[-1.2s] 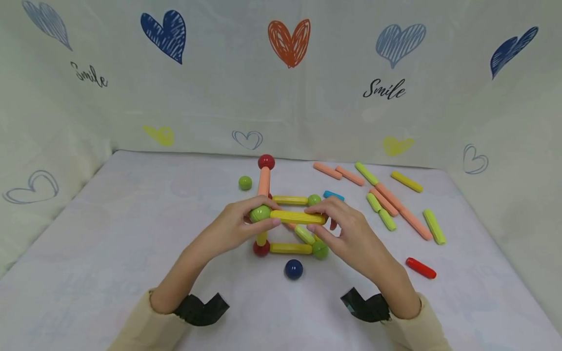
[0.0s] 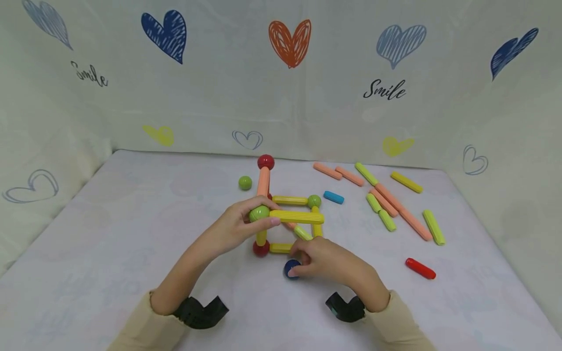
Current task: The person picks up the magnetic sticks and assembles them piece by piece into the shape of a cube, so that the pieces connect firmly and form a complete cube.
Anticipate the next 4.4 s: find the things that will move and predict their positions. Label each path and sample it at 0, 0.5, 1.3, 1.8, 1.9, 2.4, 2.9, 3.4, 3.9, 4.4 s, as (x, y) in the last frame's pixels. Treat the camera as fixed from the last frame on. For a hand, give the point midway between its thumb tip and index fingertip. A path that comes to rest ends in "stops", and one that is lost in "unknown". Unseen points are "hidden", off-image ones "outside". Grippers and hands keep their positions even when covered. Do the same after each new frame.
dark blue magnetic ball: (292, 269) (300, 257) (334, 217) stops
long salmon magnetic stick: (416, 225) (416, 225) (416, 225) (416, 225) (416, 225) (409, 219) (405, 215) (402, 234) (403, 234) (408, 231)
right hand: (287, 270) (296, 260) (333, 221) (332, 220) (335, 217) (386, 199) (407, 215) (397, 224) (398, 225) (404, 221)

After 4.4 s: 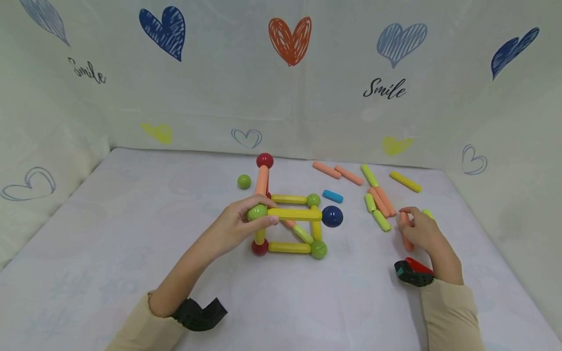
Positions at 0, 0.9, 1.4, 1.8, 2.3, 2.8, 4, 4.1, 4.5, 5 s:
dark blue magnetic ball: (332, 216) (332, 216) (332, 216) (332, 216) (332, 218) (333, 212) (337, 206) stops
long salmon magnetic stick: (407, 231) (349, 218) (325, 235) (324, 236) (324, 237) (325, 230) (329, 225) stops
right hand: (403, 220) (349, 215) (325, 230) (323, 233) (322, 234) (325, 228) (379, 219) (379, 218) (380, 221) (384, 212)

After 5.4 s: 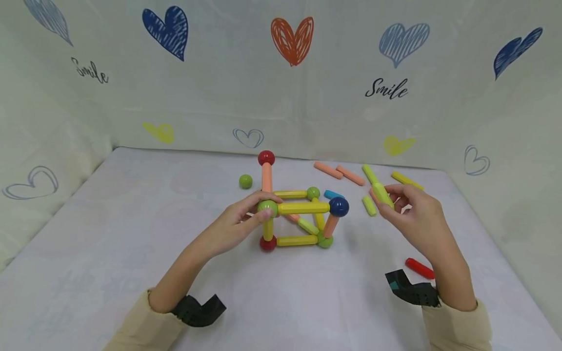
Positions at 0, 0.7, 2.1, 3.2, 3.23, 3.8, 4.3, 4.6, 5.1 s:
short lime magnetic stick: (382, 195) (306, 227) (286, 221) stops
long salmon magnetic stick: (379, 201) (379, 201) (379, 201) (379, 201) (379, 201) (376, 204) (376, 211) (383, 207) (395, 181)
short lime magnetic stick: (370, 206) (370, 206) (370, 206) (370, 206) (370, 206) (370, 206) (360, 209) (347, 223) (347, 223)
right hand: (380, 199) (308, 237) (302, 233) (384, 207) (384, 207) (381, 214) (385, 219) (387, 216) (385, 189)

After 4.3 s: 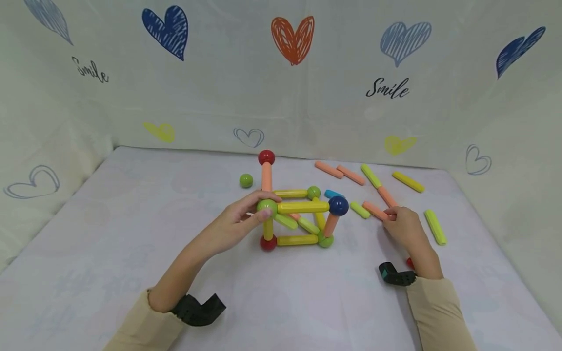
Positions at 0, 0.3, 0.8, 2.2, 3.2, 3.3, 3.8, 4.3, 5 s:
long salmon magnetic stick: (377, 212) (384, 208) (396, 181) (305, 231) (303, 236) (309, 237) (307, 246) (304, 235) (304, 230)
short lime magnetic stick: (360, 210) (347, 222) stops
right hand: (386, 219) (388, 216) (385, 189) (304, 243) (304, 244) (306, 246) (309, 249) (301, 241) (301, 236)

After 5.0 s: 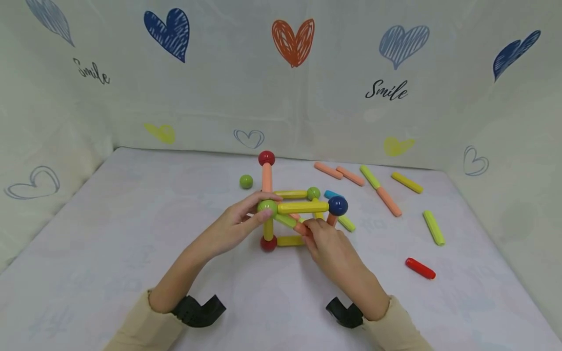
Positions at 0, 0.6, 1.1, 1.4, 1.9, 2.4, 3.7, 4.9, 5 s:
long yellow magnetic stick: (303, 207) (303, 207) (303, 209) (304, 210) (287, 208) (279, 206) (277, 192) (271, 178) (270, 178)
dark blue magnetic ball: (338, 206) (338, 206) (339, 209) (339, 212) (319, 226) (307, 230) (289, 220) (268, 205) (268, 204)
long salmon magnetic stick: (332, 220) (332, 220) (331, 226) (331, 227) (313, 243) (301, 249) (284, 237) (268, 225) (267, 225)
short lime magnetic stick: (285, 220) (285, 220) (285, 220) (285, 220) (272, 210) (267, 207) (269, 192) hidden hidden
long salmon magnetic stick: (304, 230) (308, 232) (308, 231) (308, 231) (292, 235) (284, 236) hidden hidden hidden
left hand: (275, 209) (274, 209) (262, 230) (265, 239) (256, 220) (253, 222) (280, 244) (263, 228) (263, 228)
right hand: (301, 236) (318, 241) (324, 238) (323, 242) (306, 260) (309, 252) (324, 240) (315, 238) (322, 232)

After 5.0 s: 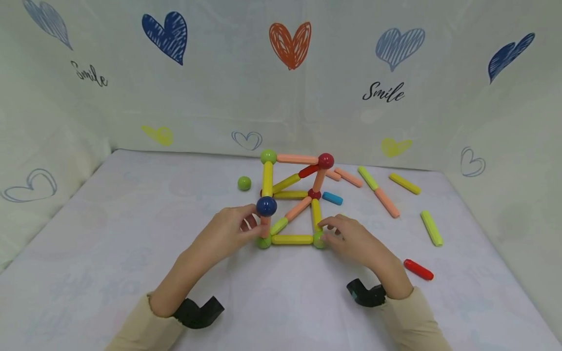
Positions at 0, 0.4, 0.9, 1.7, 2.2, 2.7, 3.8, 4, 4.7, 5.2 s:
long salmon magnetic stick: (386, 203) (386, 203) (385, 201) (383, 216) (381, 222) (386, 230) (328, 207) (306, 211) (295, 207) (298, 208)
long lime magnetic stick: (368, 177) (368, 177) (368, 177) (368, 191) (386, 198) (391, 202) stops
left hand: (261, 229) (262, 209) stops
right hand: (320, 233) (367, 208) (384, 213) (383, 219) (375, 221) (386, 222) (326, 209) (305, 214) (293, 215) (299, 213)

